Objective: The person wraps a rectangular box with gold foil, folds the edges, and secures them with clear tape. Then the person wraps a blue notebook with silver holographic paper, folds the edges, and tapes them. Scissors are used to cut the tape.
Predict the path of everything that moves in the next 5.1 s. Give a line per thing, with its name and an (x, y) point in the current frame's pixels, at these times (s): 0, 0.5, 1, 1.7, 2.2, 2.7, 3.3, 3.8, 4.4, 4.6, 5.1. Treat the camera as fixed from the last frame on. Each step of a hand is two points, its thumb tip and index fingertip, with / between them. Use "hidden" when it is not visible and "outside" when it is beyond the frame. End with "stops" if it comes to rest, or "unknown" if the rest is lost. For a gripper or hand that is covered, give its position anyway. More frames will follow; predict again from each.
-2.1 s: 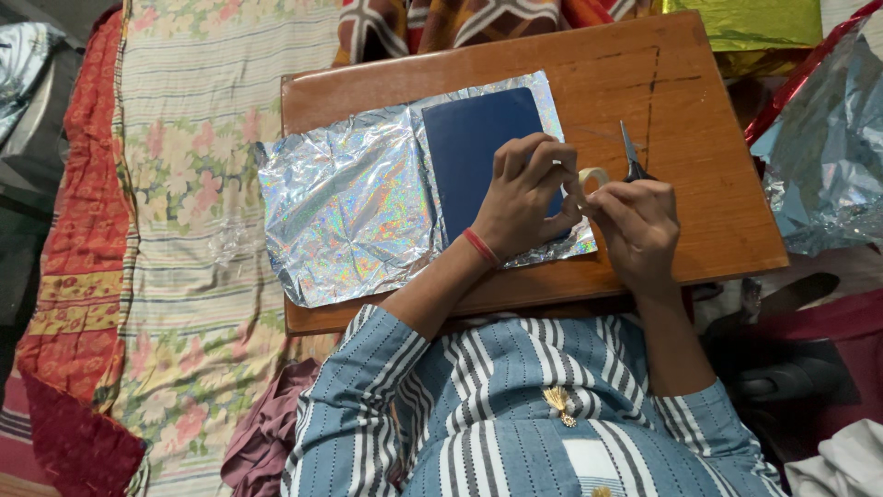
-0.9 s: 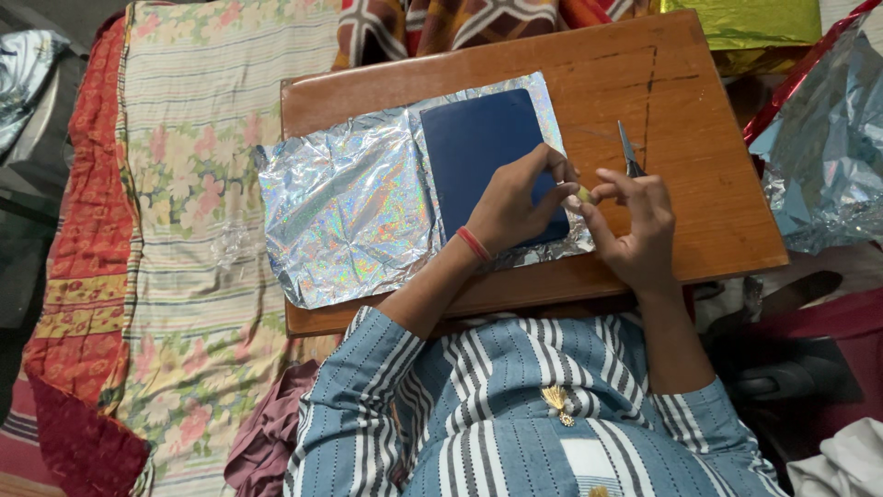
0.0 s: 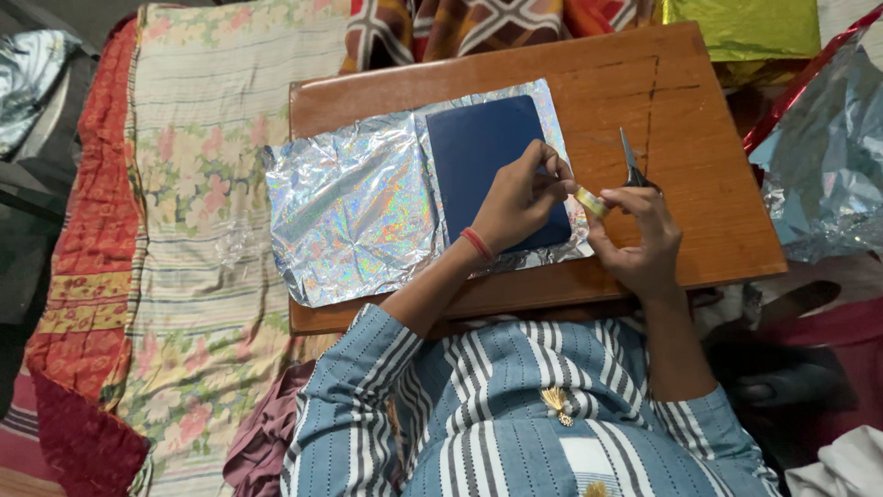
small roll of clear tape: (590, 203) (524, 152) (505, 168) (502, 174) (513, 197) (537, 188) (544, 190) (542, 188) (533, 171) (492, 119) (500, 128)
silver holographic paper with red backing: (407, 197) (407, 197) (407, 189) (406, 188) (410, 190) (408, 191) (406, 185) (407, 183) (404, 184) (391, 183) (392, 187)
left hand: (570, 184)/(549, 175) (505, 129)/(486, 127) (489, 147)/(474, 144) (486, 154)/(473, 152) (497, 178)/(493, 172) (535, 176)/(536, 162) (546, 174)/(555, 157) (540, 171)/(550, 151) (531, 148)/(529, 138) (477, 99)/(467, 87) (480, 107)/(465, 98)
right hand: (593, 217)/(609, 192) (565, 179)/(582, 166) (556, 172)/(572, 154) (538, 171)/(545, 162) (566, 162)/(597, 118) (567, 163)/(592, 123) (563, 167)/(589, 123) (567, 167)/(591, 124) (564, 166)/(590, 125) (553, 165)/(585, 124) (531, 179)/(542, 135)

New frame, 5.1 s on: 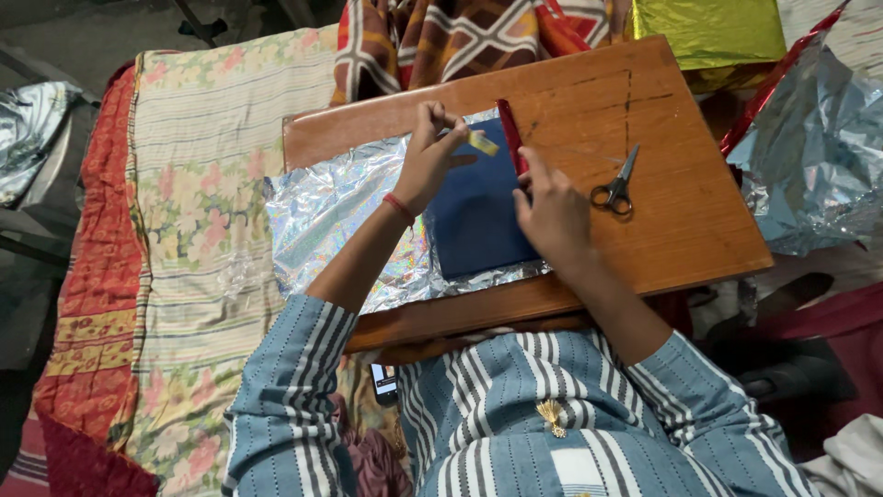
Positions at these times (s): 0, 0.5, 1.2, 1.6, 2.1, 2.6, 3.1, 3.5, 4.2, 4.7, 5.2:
small roll of clear tape: (483, 144) (533, 136) (518, 127) (517, 125) (516, 129) (521, 128) (521, 139) (520, 148) (520, 152) (513, 157) (510, 158)
silver holographic paper with red backing: (378, 208) (383, 207) (387, 220) (388, 222) (390, 224) (384, 239) (389, 203) (396, 197) (417, 236) (414, 247) (415, 251)
left hand: (462, 125)/(446, 117) (519, 121)/(517, 101) (503, 108)/(491, 91) (502, 107)/(485, 96) (500, 113)/(481, 99) (513, 126)/(478, 95) (513, 140)/(498, 104) (505, 139)/(497, 132) (499, 152)/(502, 154) (507, 156)/(501, 162) (506, 166)/(502, 165)
right hand: (516, 191)/(523, 148) (500, 231)/(490, 204) (544, 234)/(551, 215) (540, 271)/(534, 246) (512, 153)/(523, 95) (523, 131)/(530, 115) (524, 147)/(530, 132) (523, 160)/(529, 145) (525, 152)/(526, 140) (516, 156)/(518, 144) (512, 154)/(515, 144)

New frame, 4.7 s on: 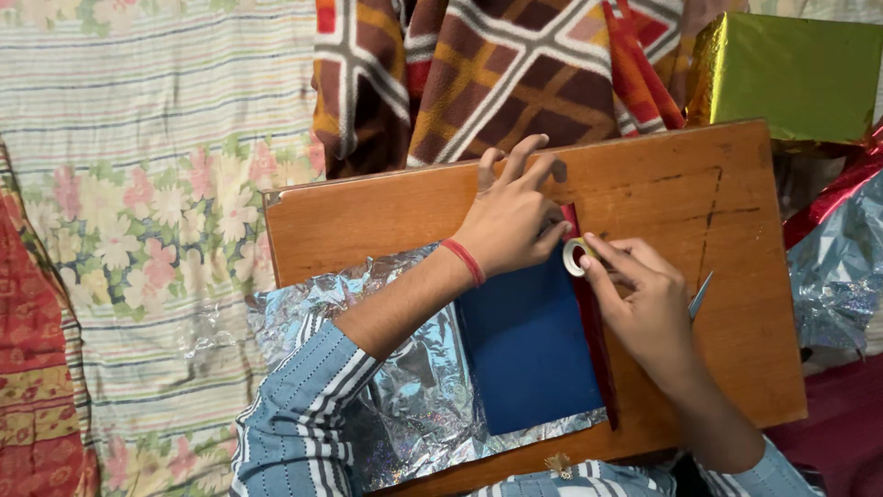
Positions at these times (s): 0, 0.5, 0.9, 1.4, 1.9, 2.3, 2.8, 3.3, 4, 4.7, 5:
small roll of clear tape: (578, 257) (574, 258) (581, 266) (602, 331) (614, 360) (639, 297) (608, 258) (601, 260) (585, 260) (585, 292) (585, 310)
left hand: (561, 232)/(549, 231) (557, 244)/(552, 241) (556, 237)/(551, 235) (558, 241)/(553, 233) (555, 234)/(546, 234) (557, 243)/(556, 239) (560, 247)/(556, 239) (555, 247)/(558, 241) (568, 247)/(556, 235) (565, 251)/(559, 242) (559, 251)/(556, 242)
right hand: (585, 262)/(587, 233) (581, 258)/(582, 231) (583, 282)/(594, 233) (589, 335)/(596, 293) (606, 362)/(606, 335) (648, 286)/(639, 266) (612, 253)/(618, 229) (603, 254)/(621, 248) (582, 251)/(600, 253) (584, 287)/(589, 265) (581, 303)/(583, 278)

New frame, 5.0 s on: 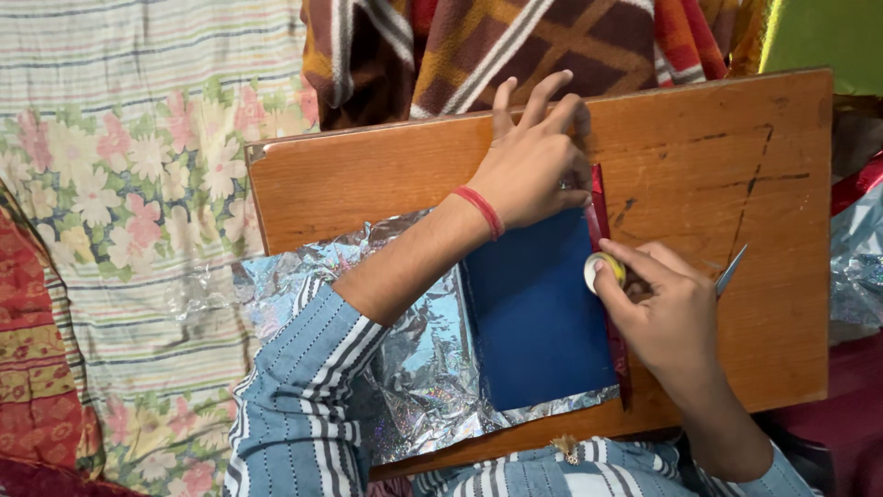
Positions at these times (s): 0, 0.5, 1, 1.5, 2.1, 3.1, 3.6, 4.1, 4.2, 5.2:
small roll of clear tape: (603, 273) (607, 292) (603, 300) (604, 295) (619, 294) (627, 377) (624, 383) (620, 376) (619, 374) (627, 377)
silver holographic paper with red backing: (437, 326) (435, 321) (440, 319) (441, 318) (444, 345) (425, 322) (429, 318) (429, 315) (429, 315) (436, 327)
left hand: (579, 206)/(576, 194) (574, 184)/(570, 184) (570, 190)/(569, 184) (572, 186)/(569, 185) (598, 236)/(585, 180) (602, 239)/(584, 227) (604, 238)/(581, 226) (603, 235)/(580, 225) (603, 235)/(580, 225) (612, 296)/(593, 227)
right hand: (600, 266)/(605, 238) (601, 289)/(604, 255) (591, 291)/(595, 258) (593, 285)/(594, 256) (610, 293)/(620, 252) (618, 380)/(624, 343) (611, 378)/(615, 341) (608, 371)/(605, 334) (608, 369)/(605, 334) (614, 373)/(616, 332)

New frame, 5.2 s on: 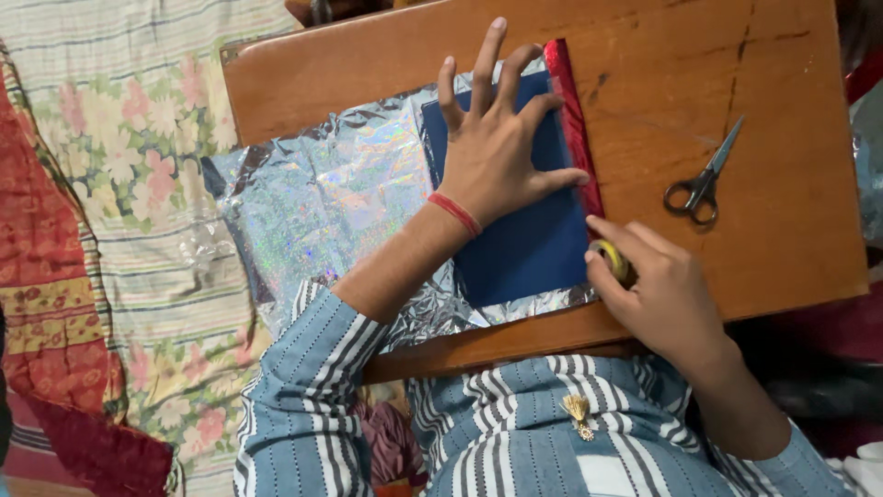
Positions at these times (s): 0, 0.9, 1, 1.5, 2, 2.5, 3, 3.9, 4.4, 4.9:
small roll of clear tape: (608, 261) (605, 277) (604, 294) (603, 301) (604, 303) (605, 306) (603, 313) (600, 317) (601, 312) (600, 309)
black-handled scissors: (705, 179) (705, 179) (705, 179) (705, 179) (705, 179) (705, 179) (705, 179) (705, 179) (720, 165) (692, 177)
left hand: (586, 181)/(554, 108) (586, 211)/(551, 96) (586, 210)/(553, 95) (589, 209)/(555, 89) (591, 211)/(554, 88) (598, 257)/(550, 78) (570, 158)/(473, 5) (620, 362)/(599, 321) (616, 343)/(592, 327) (613, 340)/(594, 324)
right hand: (593, 256)/(592, 215) (607, 282)/(611, 246) (605, 294)/(609, 251) (602, 305)/(598, 269) (595, 305)/(593, 271) (597, 307)/(594, 274) (595, 314)/(593, 281) (617, 325)/(616, 269) (693, 189)/(729, 169) (708, 215)/(721, 177)

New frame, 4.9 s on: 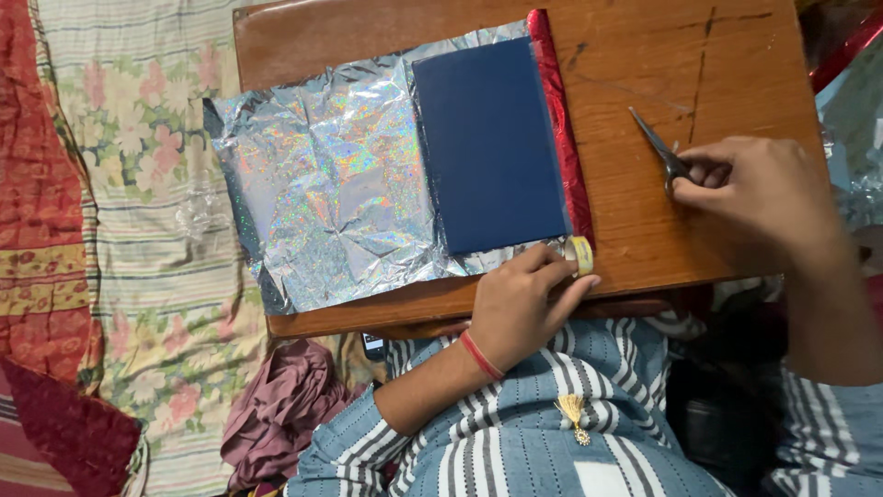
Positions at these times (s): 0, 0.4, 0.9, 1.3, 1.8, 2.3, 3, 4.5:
small roll of clear tape: (581, 255) (575, 260) (569, 256) (568, 259) (567, 258) (567, 263) (566, 262) (512, 225)
black-handled scissors: (668, 159) (675, 225) (645, 242) (634, 241) (624, 242) (618, 245) (615, 246) (665, 135)
left hand: (594, 283)/(576, 274) (591, 286)/(569, 281) (582, 282)/(570, 278) (581, 285)/(568, 279) (581, 285)/(566, 279) (579, 290)/(565, 283) (578, 288)/(562, 284) (518, 253)/(509, 244)
right hand: (683, 189)/(694, 156) (700, 249)/(678, 225) (670, 263)/(667, 252) (656, 261)/(658, 252) (649, 264)/(648, 260) (643, 270)/(644, 265) (640, 273)/(639, 271) (674, 155)/(678, 137)

